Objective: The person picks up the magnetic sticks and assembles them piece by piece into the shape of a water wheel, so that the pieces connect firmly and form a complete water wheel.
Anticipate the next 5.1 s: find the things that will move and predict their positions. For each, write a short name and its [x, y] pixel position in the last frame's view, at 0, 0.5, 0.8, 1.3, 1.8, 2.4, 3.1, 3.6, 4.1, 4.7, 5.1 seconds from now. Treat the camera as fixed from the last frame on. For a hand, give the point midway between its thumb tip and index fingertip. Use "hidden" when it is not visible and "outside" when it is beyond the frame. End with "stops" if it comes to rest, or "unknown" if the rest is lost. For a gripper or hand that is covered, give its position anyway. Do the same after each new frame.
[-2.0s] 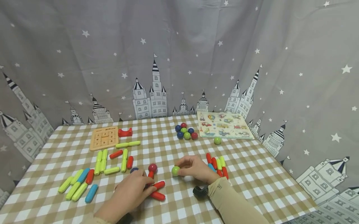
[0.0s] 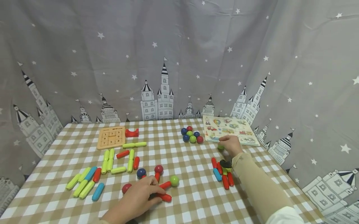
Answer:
green magnetic ball: [174, 180] [174, 181] [170, 174] [170, 173] [170, 173] [171, 171] [180, 176] stops
green magnetic ball: [221, 146] [219, 147] [203, 145] [175, 189] [174, 192] [174, 195] [181, 200] [181, 202] stops
blue magnetic stick: [98, 192] [98, 192] [98, 192] [98, 192] [98, 192] [98, 192] [98, 192] [113, 182] [126, 174] [142, 174] [146, 174]
left hand: [158, 197] [160, 198] [157, 191] [157, 190] [130, 180] [133, 192] [130, 184] unknown
right hand: [212, 141] [210, 144] [194, 143] [167, 187] [167, 188] [167, 180] [169, 176] [171, 179] stops

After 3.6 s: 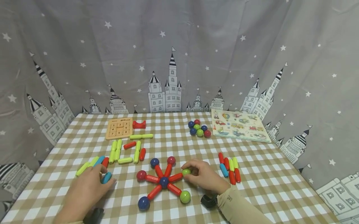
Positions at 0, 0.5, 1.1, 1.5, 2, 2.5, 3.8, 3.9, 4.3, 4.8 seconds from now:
magnetic wheel with red spokes: [164, 182] [164, 182] [164, 181] [164, 181] [169, 183] [169, 183] [172, 181] stops
green magnetic ball: [186, 173] [186, 172] [186, 172] [186, 172] [185, 166] [185, 166] [183, 162] stops
green magnetic ball: [185, 197] [185, 197] [185, 197] [184, 197] [193, 189] [193, 185] [195, 180] stops
blue magnetic stick: [119, 172] [132, 165] [148, 166] [151, 166] [150, 174] [149, 176] [151, 181] stops
lime green magnetic stick: [125, 161] [125, 161] [125, 161] [125, 161] [125, 161] [125, 161] [125, 161] [125, 160] [128, 156] [158, 160]
right hand: [176, 173] [176, 172] [176, 172] [176, 172] [179, 166] [181, 183] [178, 180] stops

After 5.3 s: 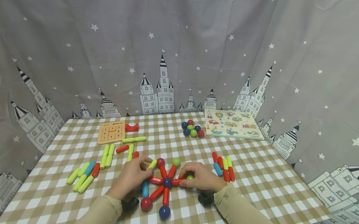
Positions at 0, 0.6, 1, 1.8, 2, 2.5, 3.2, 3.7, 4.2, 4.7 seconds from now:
green magnetic ball: [176, 162] [178, 163] [171, 161] [162, 162] [156, 162] [156, 164] [157, 163] [156, 163] [158, 163] [146, 169]
green magnetic ball: [190, 179] [190, 179] [189, 174] [184, 171] [179, 165] [179, 166] [179, 165] [178, 165] [176, 165] [166, 163]
blue magnetic stick: [145, 189] [146, 189] [147, 198] [148, 205] [153, 206] [153, 207] [153, 207] [154, 208] [154, 209] [166, 210]
lime green magnetic stick: [152, 165] [155, 168] [148, 174] [143, 181] [141, 185] [142, 187] [142, 187] [142, 189] [140, 191] [143, 205]
red magnetic stick: [136, 155] [136, 155] [136, 155] [136, 155] [136, 155] [135, 156] [149, 156] [149, 163] [151, 168] [142, 178]
left hand: [146, 167] [150, 167] [143, 172] [138, 176] [137, 178] [130, 158] [142, 161] [144, 165] [146, 170] [137, 177]
right hand: [172, 181] [171, 181] [170, 177] [162, 192] [163, 188] [163, 188] [162, 188] [162, 188] [163, 188] [165, 185]

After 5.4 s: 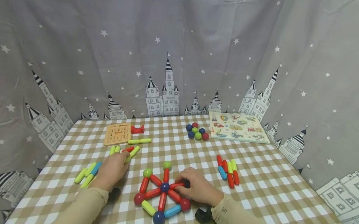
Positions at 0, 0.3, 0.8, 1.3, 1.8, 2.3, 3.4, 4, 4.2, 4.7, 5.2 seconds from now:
green magnetic ball: [148, 173] [148, 173] [147, 173] [147, 173] [148, 173] hidden hidden [138, 188] stops
green magnetic ball: [167, 166] [167, 165] [167, 165] [167, 165] [167, 165] [169, 166] [154, 167] [153, 167] [153, 167] [153, 167] hidden
blue magnetic stick: [173, 211] [173, 211] [173, 211] [172, 211] [172, 211] [174, 210] [181, 199] stops
lime green magnetic stick: [149, 208] [148, 208] [149, 208] [148, 208] [148, 208] [150, 209] [160, 212] stops
red magnetic stick: [144, 185] [144, 185] [144, 184] [143, 185] [144, 185] [143, 187] [142, 199] stops
lime green magnetic stick: [128, 158] [129, 159] [136, 159] [145, 159] [154, 164] [158, 167] [145, 174] [144, 178] [143, 176] [144, 176] [146, 177]
lime green magnetic stick: [135, 151] [135, 152] [134, 154] [134, 154] [134, 154] [134, 154] [134, 154] [135, 155] [136, 154] [154, 156] [165, 165]
left hand: [123, 161] [122, 161] [118, 160] [138, 160] [147, 165] [151, 169] [140, 176] [129, 156] [129, 156] [145, 156] [156, 164]

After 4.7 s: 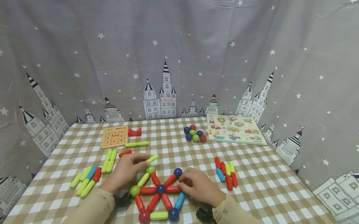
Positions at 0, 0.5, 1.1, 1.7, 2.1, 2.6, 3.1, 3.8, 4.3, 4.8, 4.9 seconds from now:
green magnetic ball: [135, 191] [136, 189] [137, 189] [136, 189] [135, 190] [134, 190] [128, 198] stops
green magnetic ball: [151, 170] hidden hidden hidden hidden [150, 169] [141, 173] stops
red magnetic stick: [140, 203] [139, 201] [139, 201] [140, 203] [140, 203] [139, 202] [134, 211] stops
lime green magnetic stick: [143, 180] [144, 180] hidden hidden hidden [143, 179] [136, 185] stops
lime green magnetic stick: [152, 159] [163, 168] [163, 172] [164, 170] [164, 169] [160, 168] [153, 172] stops
lime green magnetic stick: [143, 144] [143, 144] [143, 144] [143, 144] [143, 144] [143, 144] [143, 144] [143, 144] [143, 145] [147, 148] [149, 148]
left hand: [143, 159] [153, 167] [156, 169] [156, 170] [156, 169] [137, 174] [128, 195] stops
right hand: [171, 184] [171, 184] [171, 183] [171, 182] [168, 182] [169, 183] [170, 180] [141, 139] [138, 144] [142, 146] [144, 147]

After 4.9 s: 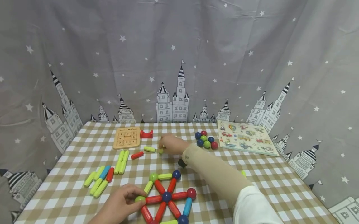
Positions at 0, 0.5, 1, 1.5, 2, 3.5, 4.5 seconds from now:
lime green magnetic stick: [161, 151] [189, 173] [183, 179] [182, 178] [185, 181] stops
lime green magnetic stick: [100, 189] [100, 189] [100, 189] [100, 189] [100, 189] [103, 185] [136, 176]
left hand: [140, 197] [140, 197] [140, 197] [140, 197] [141, 195] [100, 185] [133, 174]
right hand: [156, 149] [182, 170] [177, 178] [175, 180] [177, 179] [181, 188] [181, 188]

